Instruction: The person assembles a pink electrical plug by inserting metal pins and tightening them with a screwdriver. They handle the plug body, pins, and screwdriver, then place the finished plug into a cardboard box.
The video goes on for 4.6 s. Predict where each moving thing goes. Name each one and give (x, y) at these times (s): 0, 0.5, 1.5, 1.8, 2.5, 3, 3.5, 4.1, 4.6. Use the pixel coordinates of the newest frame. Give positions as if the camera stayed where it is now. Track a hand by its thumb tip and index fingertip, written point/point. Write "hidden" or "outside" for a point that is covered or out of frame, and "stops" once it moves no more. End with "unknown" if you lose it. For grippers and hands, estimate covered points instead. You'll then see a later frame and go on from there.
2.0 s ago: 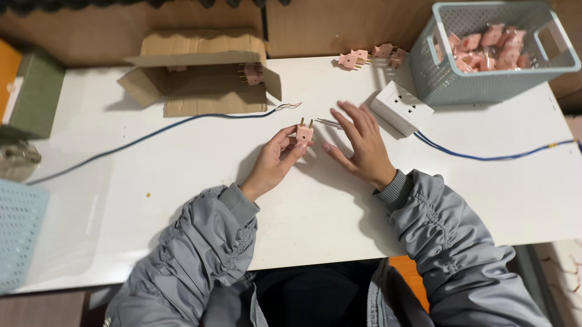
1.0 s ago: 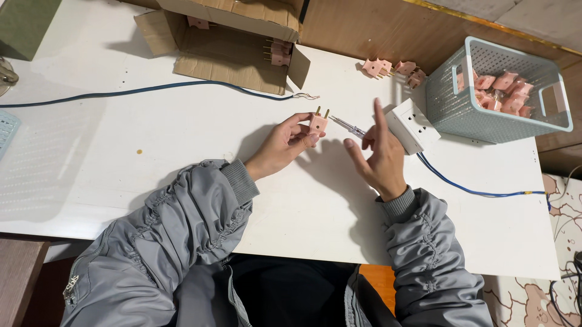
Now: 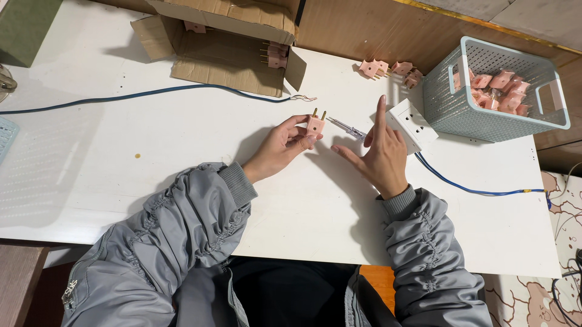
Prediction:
pink two-pin electrical plug: (315, 126) (331, 144) (371, 133) (358, 141) (337, 163) (269, 81) (263, 81) (268, 82) (319, 137)
left hand: (317, 139)/(318, 119) (328, 155)/(331, 138) (309, 158)/(313, 110) (317, 178)/(328, 139) (335, 160)/(347, 169) (263, 87)/(277, 76) (275, 92)/(256, 77) (270, 88)/(269, 79) (322, 147)/(316, 126)
right hand: (333, 147)/(385, 99) (323, 166)/(353, 107) (357, 142)/(372, 109) (345, 153)/(357, 117) (320, 178)/(331, 137) (329, 175)/(347, 118) (328, 172)/(343, 119) (328, 170)/(342, 122) (333, 148)/(342, 123)

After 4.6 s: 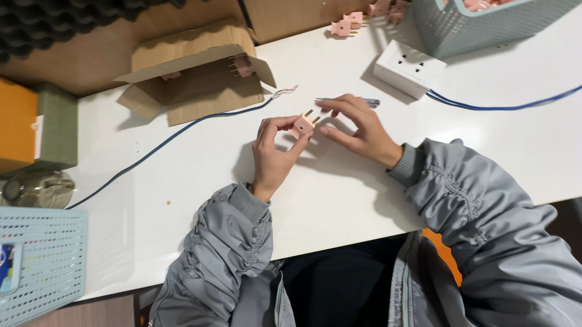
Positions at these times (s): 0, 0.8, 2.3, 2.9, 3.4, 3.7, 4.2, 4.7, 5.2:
pink two-pin electrical plug: (303, 126) (317, 127) (310, 127) (312, 127) (306, 126) (300, 120) (270, 106) (267, 102) (320, 131)
left hand: (310, 135)/(294, 118) (320, 141)/(302, 118) (306, 135)/(305, 113) (307, 137)/(309, 116) (301, 136)/(312, 118) (291, 128)/(307, 111) (264, 114)/(273, 102) (263, 111)/(270, 106) (313, 137)/(305, 110)
right hand: (319, 132)/(317, 105) (318, 120)/(314, 114) (331, 125)/(319, 102) (339, 130)/(311, 124) (364, 92)/(343, 69) (370, 89)/(349, 63) (356, 87)/(354, 61) (396, 59)/(357, 58) (332, 113)/(309, 120)

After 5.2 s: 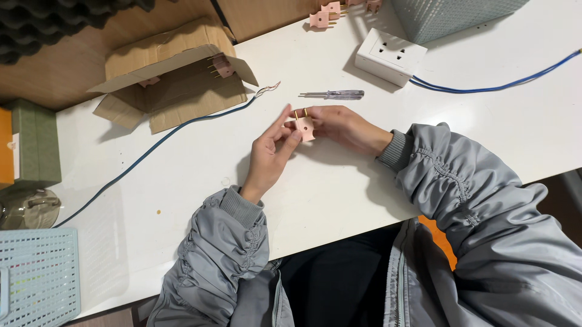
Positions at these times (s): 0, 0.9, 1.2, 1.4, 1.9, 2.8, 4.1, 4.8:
pink two-pin electrical plug: (305, 127) (342, 70) (310, 101) (294, 128) (276, 128) (270, 120) (291, 131) (296, 136)
left hand: (297, 134)/(288, 107) (255, 114)/(212, 84) (249, 114)/(248, 98) (275, 122)/(285, 106) (266, 120)/(282, 115) (260, 118)/(266, 104) (276, 127)/(295, 129) (280, 132)/(287, 108)
right hand: (315, 108)/(292, 117) (350, 62)/(348, 47) (317, 92)/(313, 71) (301, 127)/(296, 89) (316, 108)/(299, 89) (298, 197)/(288, 200) (301, 142)/(301, 143) (304, 150)/(302, 120)

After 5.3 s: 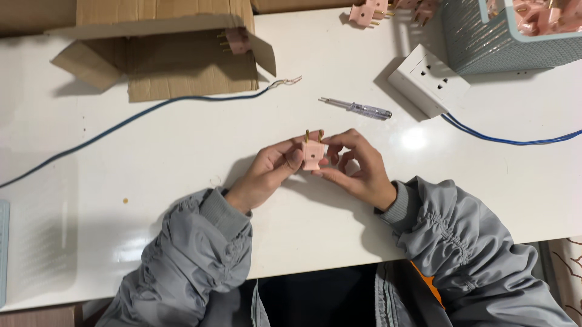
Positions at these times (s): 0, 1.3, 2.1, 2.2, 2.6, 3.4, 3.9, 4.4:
pink two-pin electrical plug: (313, 153) (292, 138) (294, 146) (293, 146) (294, 142) (303, 135) (315, 146) (315, 146)
left hand: (302, 151)/(320, 132) (281, 141)/(303, 131) (280, 143)/(309, 128) (280, 144)/(308, 128) (293, 152)/(295, 124) (301, 152)/(294, 124) (307, 161)/(306, 130) (309, 160)/(307, 128)
right hand: (318, 170)/(327, 139) (326, 160)/(329, 134) stops

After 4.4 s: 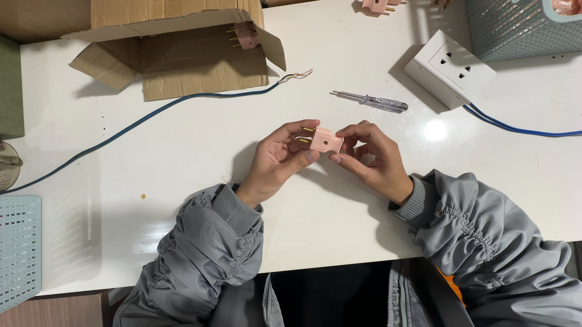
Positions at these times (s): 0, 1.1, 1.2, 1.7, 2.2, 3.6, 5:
pink two-pin electrical plug: (326, 141) (335, 145) (332, 141) (295, 106) (310, 118) (321, 131) (324, 141)
left hand: (319, 155)/(317, 123) (327, 163)/(322, 137) (328, 159)/(319, 130) (293, 123)/(285, 99) (305, 136)/(299, 110) (314, 147)/(307, 110) (321, 168)/(319, 127)
right hand: (333, 157)/(340, 133) (345, 135)/(330, 119) (344, 131)/(333, 117) (348, 126)/(334, 121) (330, 166)/(314, 139) (330, 158)/(332, 116) (330, 168)/(332, 127)

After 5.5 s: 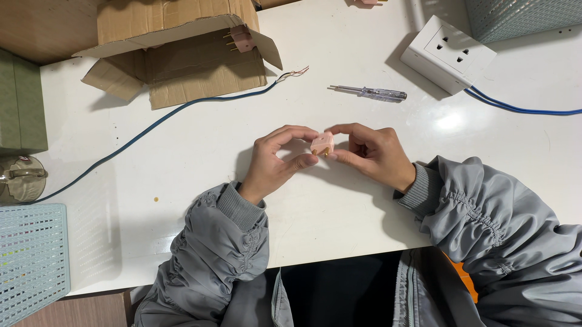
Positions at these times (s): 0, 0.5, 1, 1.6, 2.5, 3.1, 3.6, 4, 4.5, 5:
pink two-pin electrical plug: (322, 144) (322, 144) (336, 151) (330, 147) (319, 128) (319, 126) (330, 138) (329, 135) (324, 130) (320, 130)
left hand: (319, 159)/(318, 136) (308, 136)/(318, 149) (338, 167)/(336, 165) (333, 165)/(334, 159) (313, 145)/(329, 140) (312, 143)/(329, 140) (317, 151)/(333, 158) (320, 149)/(332, 135) (311, 141)/(323, 129) (306, 138)/(318, 130)
right hand: (331, 154)/(331, 133) (334, 147)/(336, 148) (340, 134)/(333, 135) (345, 136)/(327, 125) (352, 149)/(336, 143) (350, 148)/(333, 138) (347, 131)/(342, 106) (340, 135)/(339, 120) (355, 126)/(346, 115) (346, 145)/(329, 138)

